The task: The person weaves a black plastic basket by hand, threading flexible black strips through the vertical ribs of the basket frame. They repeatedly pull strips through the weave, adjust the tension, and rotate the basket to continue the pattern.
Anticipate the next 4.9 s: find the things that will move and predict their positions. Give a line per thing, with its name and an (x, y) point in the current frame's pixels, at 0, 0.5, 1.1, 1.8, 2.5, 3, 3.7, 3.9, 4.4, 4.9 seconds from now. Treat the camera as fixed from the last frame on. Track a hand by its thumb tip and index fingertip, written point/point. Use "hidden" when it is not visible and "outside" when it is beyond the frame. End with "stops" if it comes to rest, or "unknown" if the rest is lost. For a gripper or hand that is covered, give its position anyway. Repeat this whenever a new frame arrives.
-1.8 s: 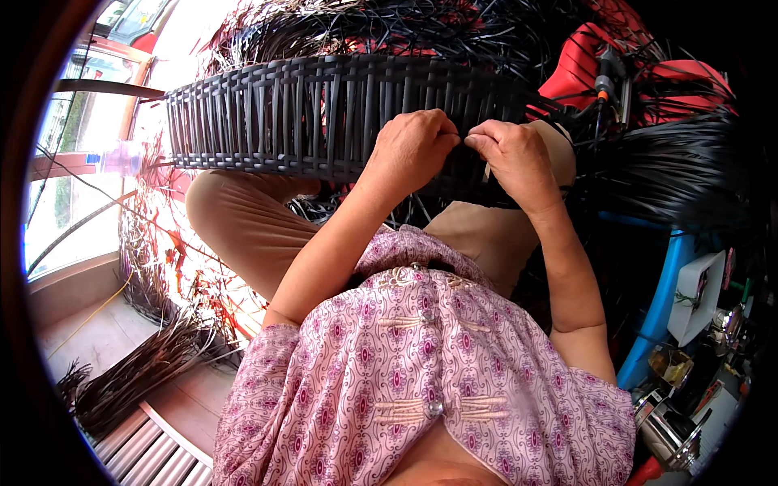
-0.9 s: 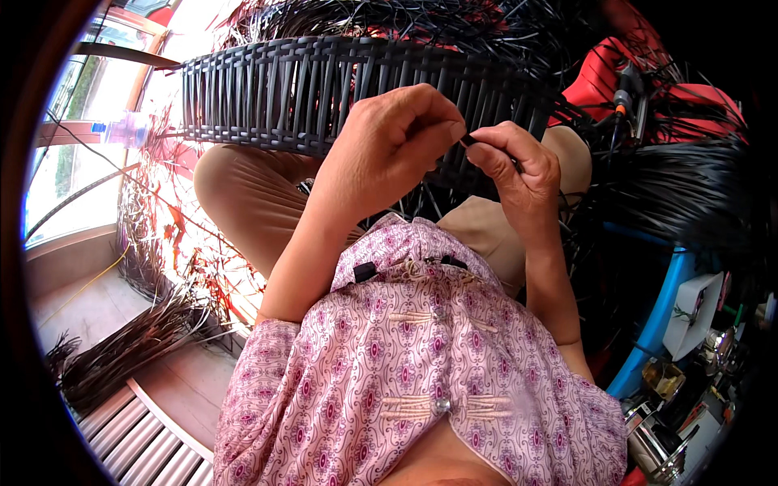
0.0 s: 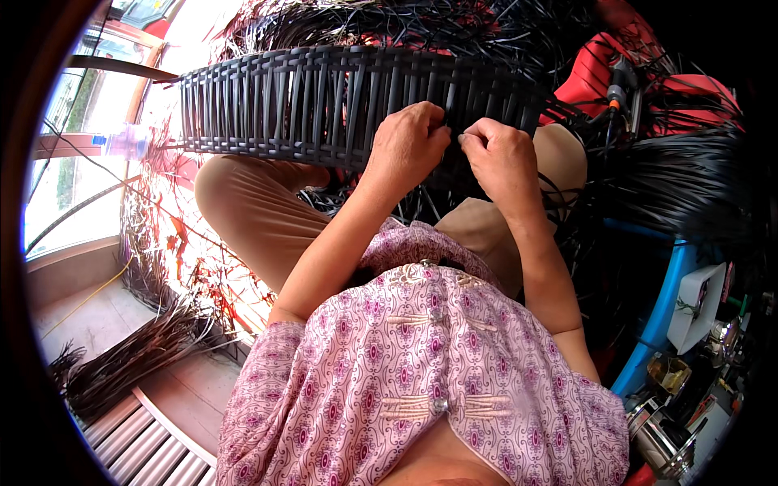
black woven basket frame: (368, 109) (357, 107) (329, 106) (347, 103) (339, 103) (317, 112) (336, 97) (336, 98) (328, 100) (317, 102)
black plastic weaving strip: (456, 135) (436, 127) (397, 111) (423, 119) (405, 121) (347, 113) (388, 118) (384, 118) (348, 107) (327, 95)
left hand: (445, 130)/(436, 114) (423, 123)/(415, 123) (386, 109)/(376, 110) (411, 119)/(400, 112) (398, 117)/(394, 116) (330, 107)/(326, 110) (375, 117)/(368, 107) (375, 118)/(368, 105) (322, 108)/(323, 112) (305, 94)/(309, 96)
right hand: (466, 134)/(471, 135) (449, 129)/(460, 115) (405, 117)/(404, 107) (431, 115)/(435, 119) (413, 117)/(423, 107) (352, 118)/(354, 104) (397, 113)/(403, 117) (385, 113)/(395, 111) (368, 106)/(377, 89) (340, 92)/(341, 92)

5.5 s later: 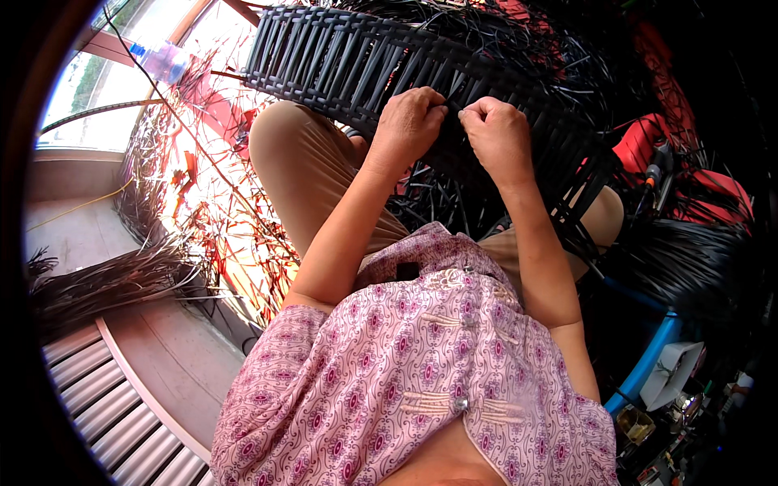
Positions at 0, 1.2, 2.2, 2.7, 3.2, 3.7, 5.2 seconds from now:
black woven basket frame: (444, 87) (421, 95) (423, 78) (425, 77) (429, 72) (428, 73) (410, 80)
black plastic weaving strip: (453, 113) (386, 82) (430, 88) (423, 95) (421, 93) (418, 90) (395, 69)
left hand: (443, 110)/(438, 101) (375, 71)/(369, 73) (415, 95)/(408, 87) (410, 94)/(407, 87) (410, 93)/(406, 91) (405, 94)/(411, 84) (389, 92)/(377, 84)
right hand: (465, 110)/(470, 117) (391, 82)/(394, 74) (441, 82)/(444, 87) (435, 91)/(441, 98) (427, 90)/(437, 93) (420, 90)/(428, 91) (404, 56)/(396, 58)

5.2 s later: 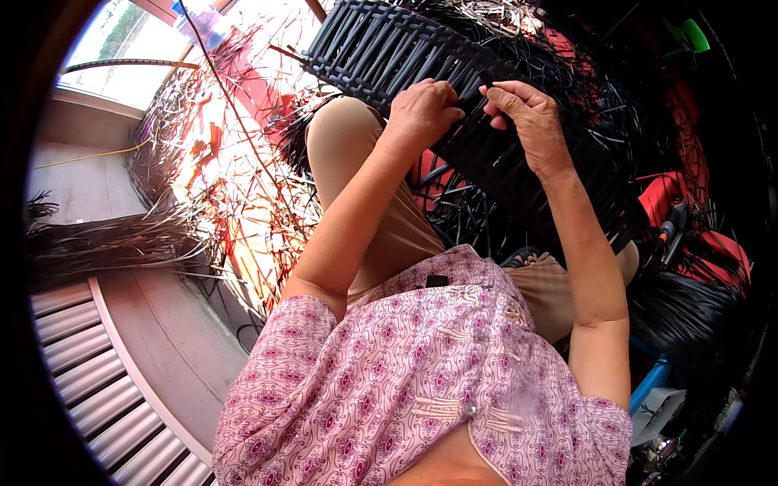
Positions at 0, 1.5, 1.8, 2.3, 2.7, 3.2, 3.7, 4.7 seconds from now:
black woven basket frame: (486, 109) (474, 105) (465, 104) (474, 103) (474, 103) (474, 101) (468, 98) (468, 95)
black plastic weaving strip: (474, 95) (437, 73) (438, 58) (447, 81) (441, 91) (437, 92) (411, 69) (418, 72)
left hand: (460, 115)/(448, 103) (409, 56)/(399, 53) (430, 43)/(423, 40) (437, 90)/(426, 83) (428, 87)/(424, 83) (432, 86)/(428, 87) (382, 55)/(375, 55) (404, 76)/(403, 70)
right hand: (492, 88)/(482, 86) (460, 89)/(469, 80) (441, 63)/(435, 60) (456, 74)/(457, 77) (453, 85)/(460, 88) (441, 89)/(450, 88) (433, 67)/(438, 53) (429, 70)/(437, 74)

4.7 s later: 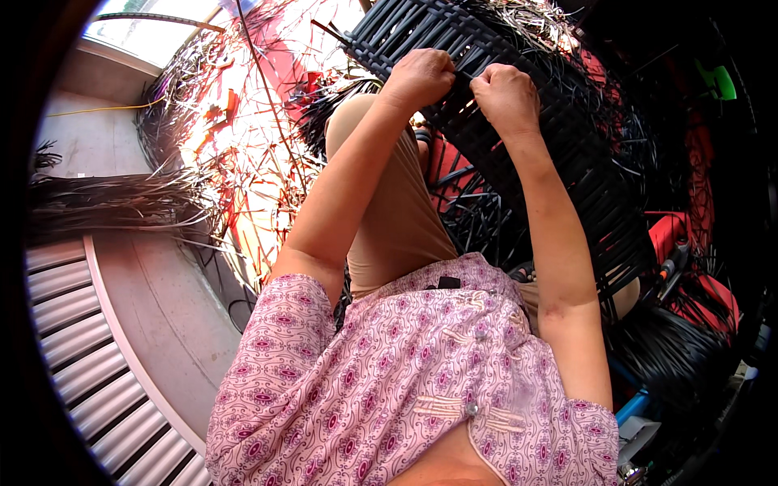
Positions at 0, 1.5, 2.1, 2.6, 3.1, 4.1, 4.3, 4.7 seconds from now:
black woven basket frame: (511, 109) (491, 96) (497, 95) (496, 99) (497, 99) (531, 154) (536, 145) (586, 139)
black plastic weaving strip: (464, 77) (414, 31) (450, 56) (440, 58) (435, 58) hidden hidden hidden
left hand: (450, 78)/(448, 71) (397, 24)/(395, 33) (436, 63)/(430, 55) (428, 59)/(427, 54) (430, 54)/(427, 59) (368, 19)/(366, 25) (373, 12)/(370, 18) (420, 48)/(417, 54)
right hand: (478, 77)/(484, 83) (425, 38)/(427, 31) (458, 47)/(461, 51) (451, 57)/(458, 63) (442, 55)/(451, 59) (659, 257)/(648, 251) (668, 230)/(654, 223) (711, 213)/(701, 209)

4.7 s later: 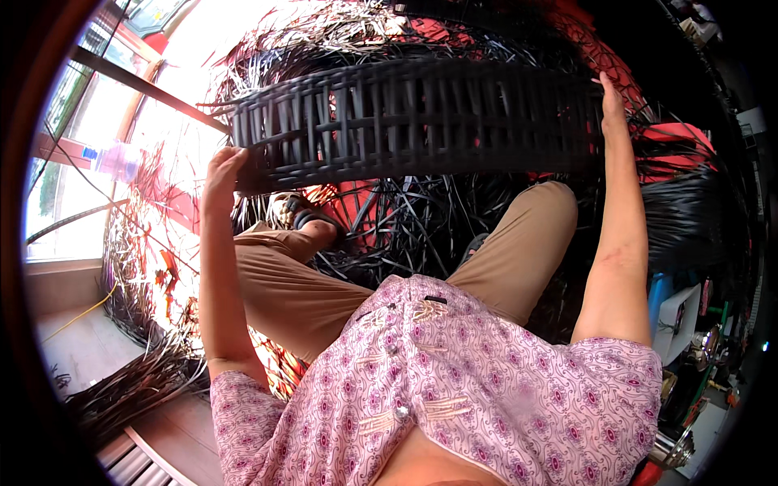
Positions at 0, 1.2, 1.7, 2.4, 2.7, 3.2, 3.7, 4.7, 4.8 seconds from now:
black woven basket frame: (419, 118) (370, 195) (362, 194) (391, 179) (401, 174) (403, 174) (399, 175) (391, 176) (392, 175)
black plastic weaving strip: hidden (300, 218) (290, 214) (335, 183) (329, 191) (330, 199) (319, 205) (300, 187) (301, 187)
left hand: (246, 152)/(249, 156) (277, 226)/(270, 228) (286, 222)/(278, 223) (329, 201)/(314, 195) (322, 201)/(313, 190) (320, 201)/(311, 195) (308, 204)/(303, 202) (296, 201)/(279, 194) (298, 200)/(281, 193)
right hand: (602, 75)/(591, 79) (399, 129)/(397, 105) (297, 215)/(297, 212) (335, 176)/(336, 177) (339, 191)/(347, 191) (331, 195)/(340, 194) (325, 204)/(331, 192) (299, 180)/(301, 179) (299, 180)/(302, 180)

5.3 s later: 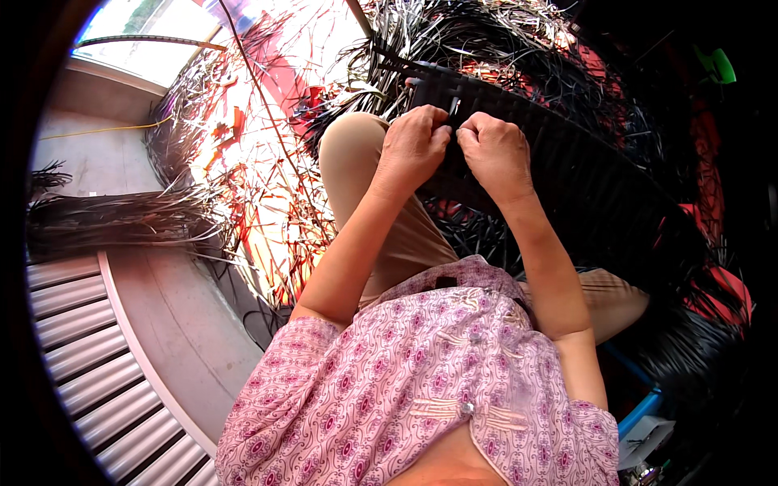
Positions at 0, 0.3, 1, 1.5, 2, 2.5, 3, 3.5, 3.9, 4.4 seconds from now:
black woven basket frame: (559, 170) (560, 171) (540, 156) (550, 162) (556, 164) (555, 162) (554, 164) (572, 184) (543, 166) (547, 162)
black plastic weaving strip: (453, 126) (452, 127) (407, 114) (435, 114) (428, 115) (415, 116) (408, 115) (396, 120) (392, 105) (391, 107)
left hand: (447, 128)/(441, 120) (446, 130)/(438, 119) (396, 111)/(391, 109) (424, 122)/(407, 119) (414, 120)/(408, 111) (406, 117)/(405, 101) (401, 114)/(399, 110) (389, 104)/(386, 109) (378, 99)/(373, 104) (376, 97)/(368, 103)
right hand: (465, 127)/(469, 132) (457, 123)/(462, 127) (416, 119)/(418, 107) (444, 106)/(443, 111) (436, 111)/(443, 113) (423, 115)/(432, 118) (415, 115)/(426, 120) (412, 129)/(428, 113) (511, 193)/(518, 177) (526, 197)/(539, 176)

